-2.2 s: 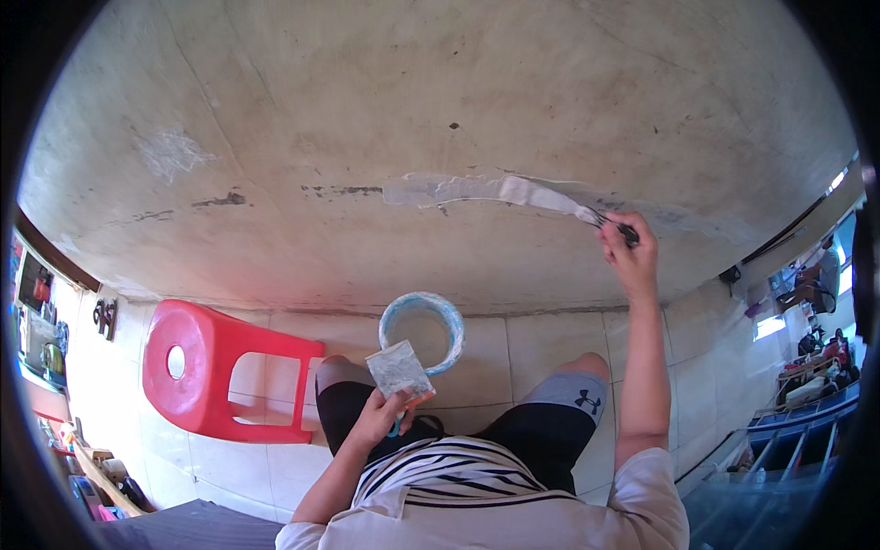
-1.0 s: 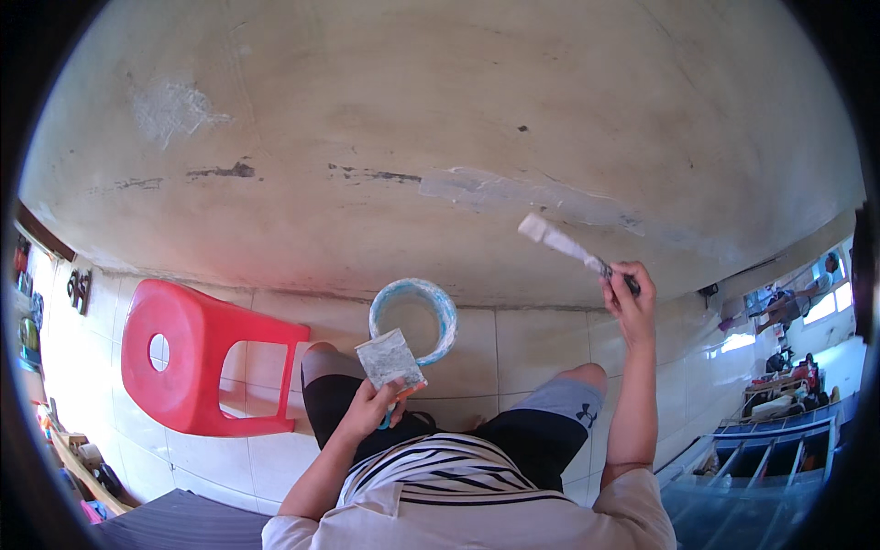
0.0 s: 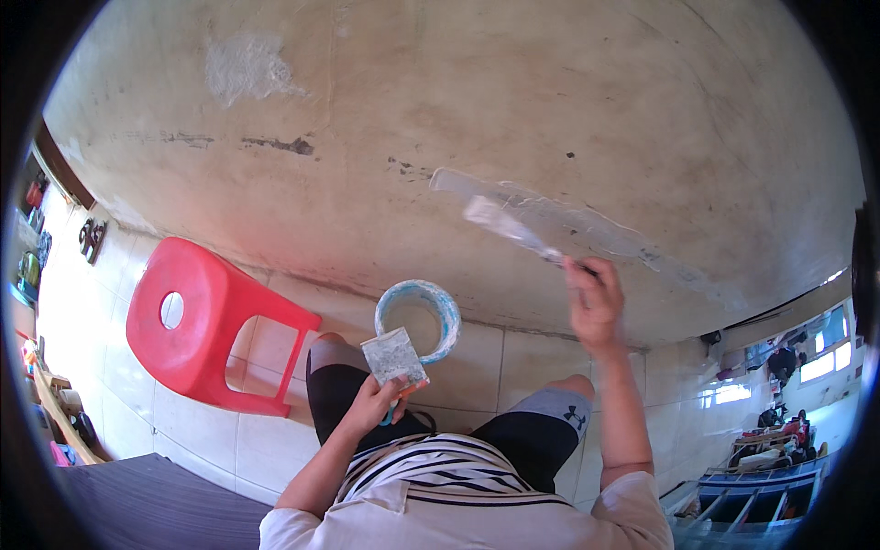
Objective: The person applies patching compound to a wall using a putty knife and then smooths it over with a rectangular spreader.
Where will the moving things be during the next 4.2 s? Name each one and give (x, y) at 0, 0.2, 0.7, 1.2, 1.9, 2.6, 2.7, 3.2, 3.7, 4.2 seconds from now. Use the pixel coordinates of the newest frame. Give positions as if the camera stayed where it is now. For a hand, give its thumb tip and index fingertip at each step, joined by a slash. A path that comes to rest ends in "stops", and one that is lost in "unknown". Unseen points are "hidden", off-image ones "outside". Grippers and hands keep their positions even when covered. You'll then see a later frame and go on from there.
black-handled putty knife: (529, 239) (466, 215) (555, 253) (474, 221) (494, 200) (578, 259) (561, 257) (444, 161) (396, 170) (471, 177)
right hand: (575, 280)/(566, 260) (518, 264)/(504, 237) (593, 294)/(592, 276) (528, 265)/(517, 243) (544, 247)/(537, 223) (595, 294)/(597, 276) (589, 299)/(590, 280) (498, 206)/(487, 176) (444, 191)/(433, 201) (512, 202)/(512, 210)

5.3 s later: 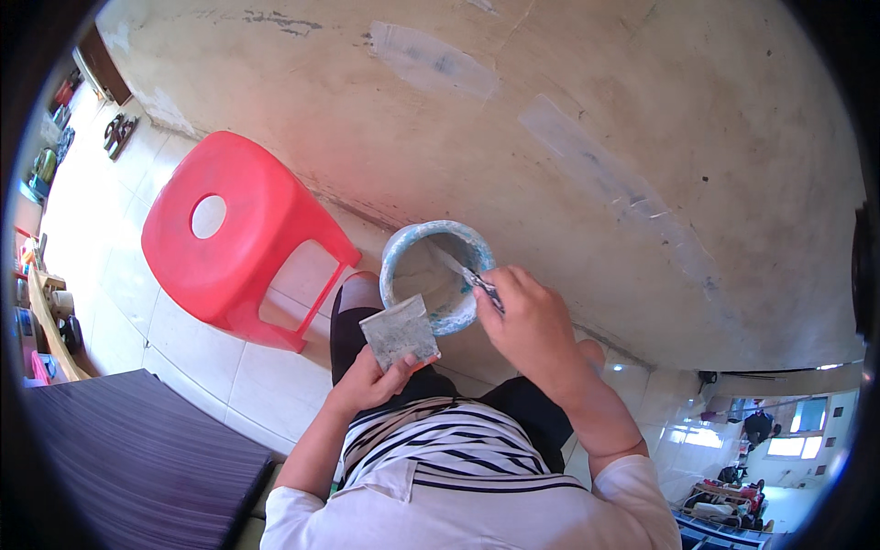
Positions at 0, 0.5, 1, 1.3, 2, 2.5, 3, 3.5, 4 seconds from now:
black-handled putty knife: (462, 271) (446, 285) (455, 273) (471, 281) (477, 286) (474, 289) (488, 211) (337, 105) (305, 69)
left hand: (411, 355)/(429, 354) (407, 356)/(419, 342) (401, 354)/(411, 347) (405, 351)/(413, 347) (404, 352)/(412, 345) (406, 351)/(418, 348) (409, 353)/(418, 349) (414, 351)/(431, 351) (414, 352)/(431, 351)
right hand: (482, 296)/(492, 285) (462, 308)/(472, 302) (475, 276)/(477, 272) (510, 282)/(503, 281) (528, 301)/(515, 297) (525, 302)/(513, 301) (547, 250)/(526, 241) (377, 145)/(381, 143) (335, 96)/(334, 112)

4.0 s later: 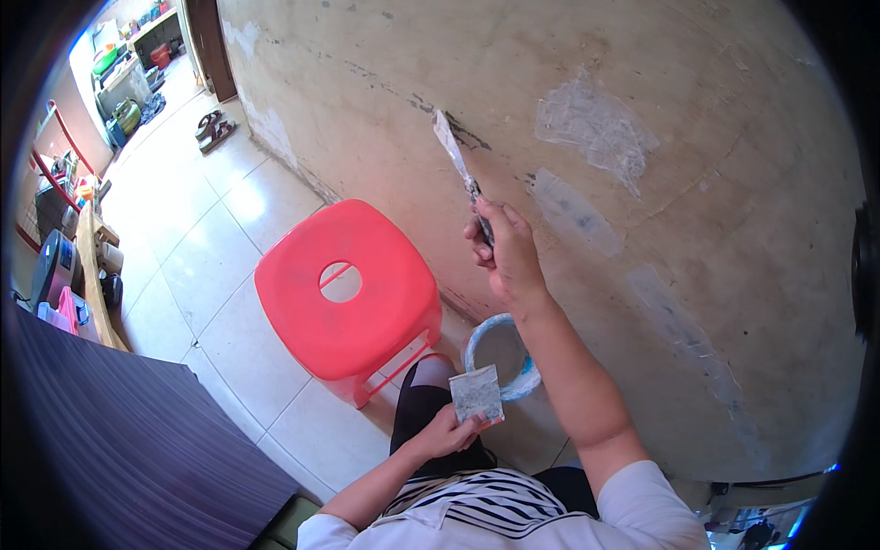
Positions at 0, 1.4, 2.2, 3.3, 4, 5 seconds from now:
black-handled putty knife: (463, 170) (558, 249) (485, 210) (616, 291) (626, 290) (583, 295)
right hand: (484, 201)/(477, 212) (591, 287)/(578, 293) (515, 235)/(509, 246) (646, 327)/(628, 332) (656, 325)/(645, 330) (618, 331)/(610, 336)

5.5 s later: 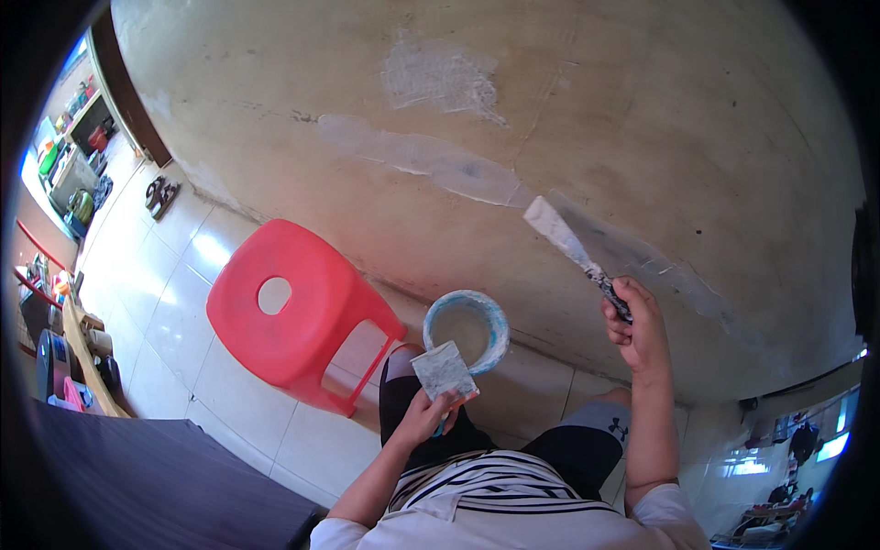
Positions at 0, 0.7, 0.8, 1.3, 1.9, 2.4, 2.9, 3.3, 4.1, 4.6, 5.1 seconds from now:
black-handled putty knife: (577, 254) (580, 261) (584, 278) (371, 164) (391, 157) (400, 168) (386, 162) (272, 127) (327, 142) (538, 268) (482, 319)
rectangular metal spreader with orange grip: (444, 374) (444, 373) (443, 372) (451, 373) (460, 373) (462, 376) (468, 378) (468, 379) (459, 376) (444, 374) (444, 380)
blue container of patching compound: (465, 331) (464, 330) (464, 328) (467, 330) (475, 329) (476, 334) (484, 336) (484, 339) (476, 334) stops
left hand: (454, 392)/(462, 393) (454, 391)/(465, 395) (453, 391)/(462, 394) (460, 389)/(475, 390) (468, 391)/(481, 388) (468, 394)/(482, 393) (472, 393)/(487, 393) (474, 397)/(489, 399) (464, 393)/(479, 395) (453, 397)/(471, 396) (456, 401)/(464, 395)
right hand: (618, 282)/(610, 287) (618, 290)/(613, 298) (624, 308)/(620, 314) (415, 196)/(421, 189) (415, 183)/(428, 178) (426, 203)/(442, 202) (404, 195)/(420, 189) (287, 141)/(303, 137) (347, 162)/(363, 157) (597, 292)/(602, 271) (495, 325)/(504, 321)

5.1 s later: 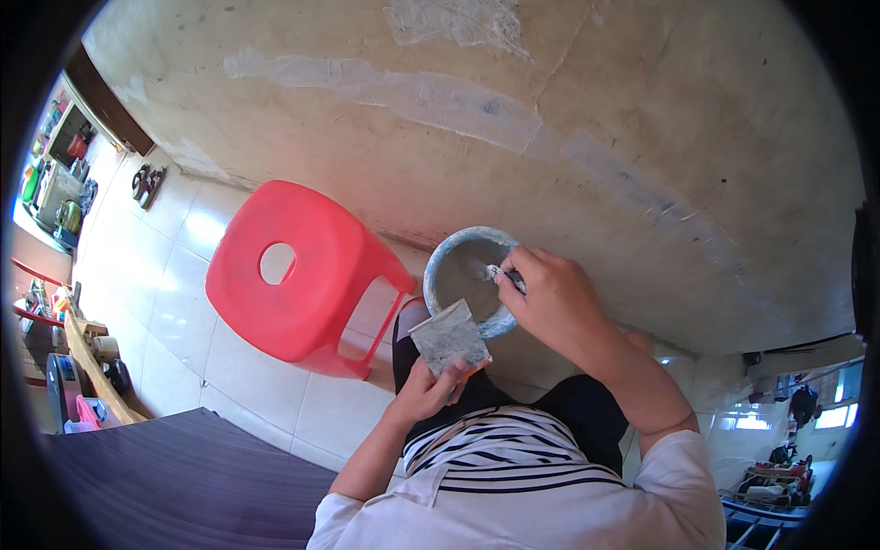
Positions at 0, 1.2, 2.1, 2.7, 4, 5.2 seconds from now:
black-handled putty knife: (490, 272) (490, 288) (482, 299) (494, 278) (206, 33) (244, 24)
rectangular metal spreader with orange grip: (450, 340) (452, 340) (450, 342) (445, 356) (188, 266) (183, 256)
blue container of patching compound: (477, 282) (472, 283) (461, 282) (450, 287) (170, 216) (161, 223)
left hand: (464, 363)/(473, 355) (463, 360)/(479, 359) (466, 361)/(482, 358) (464, 370)/(479, 358) (194, 265)/(215, 256) (191, 251)/(205, 250)
right hand: (506, 279)/(515, 274) (507, 292)/(513, 288) (501, 300)/(505, 289) (530, 255)/(526, 258) (224, 37)/(229, 45) (267, 27)/(272, 35)

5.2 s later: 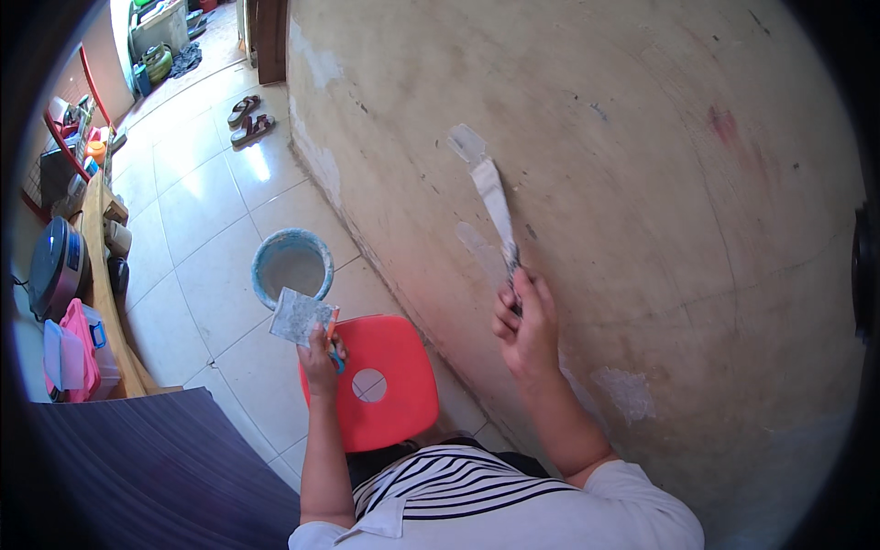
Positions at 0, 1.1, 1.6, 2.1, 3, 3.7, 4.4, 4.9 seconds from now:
black-handled putty knife: (505, 231) (342, 263) (331, 271) (351, 257) (372, 169) (386, 146) (388, 163) (376, 144)
rectangular metal spreader with orange grip: (303, 319) (325, 316) stops
blue container of patching compound: (291, 268) (327, 259) (326, 259) (319, 260) stops
left hand: (316, 325)/(327, 330) (339, 327)/(345, 316) (342, 329)/(346, 318) stops
right hand: (522, 272)/(518, 278) (361, 270)/(361, 258) (345, 278)/(340, 266) (375, 269)/(379, 258) (389, 185)/(387, 195) (401, 166)/(395, 173) (402, 181)/(394, 192) (391, 162)/(383, 170)

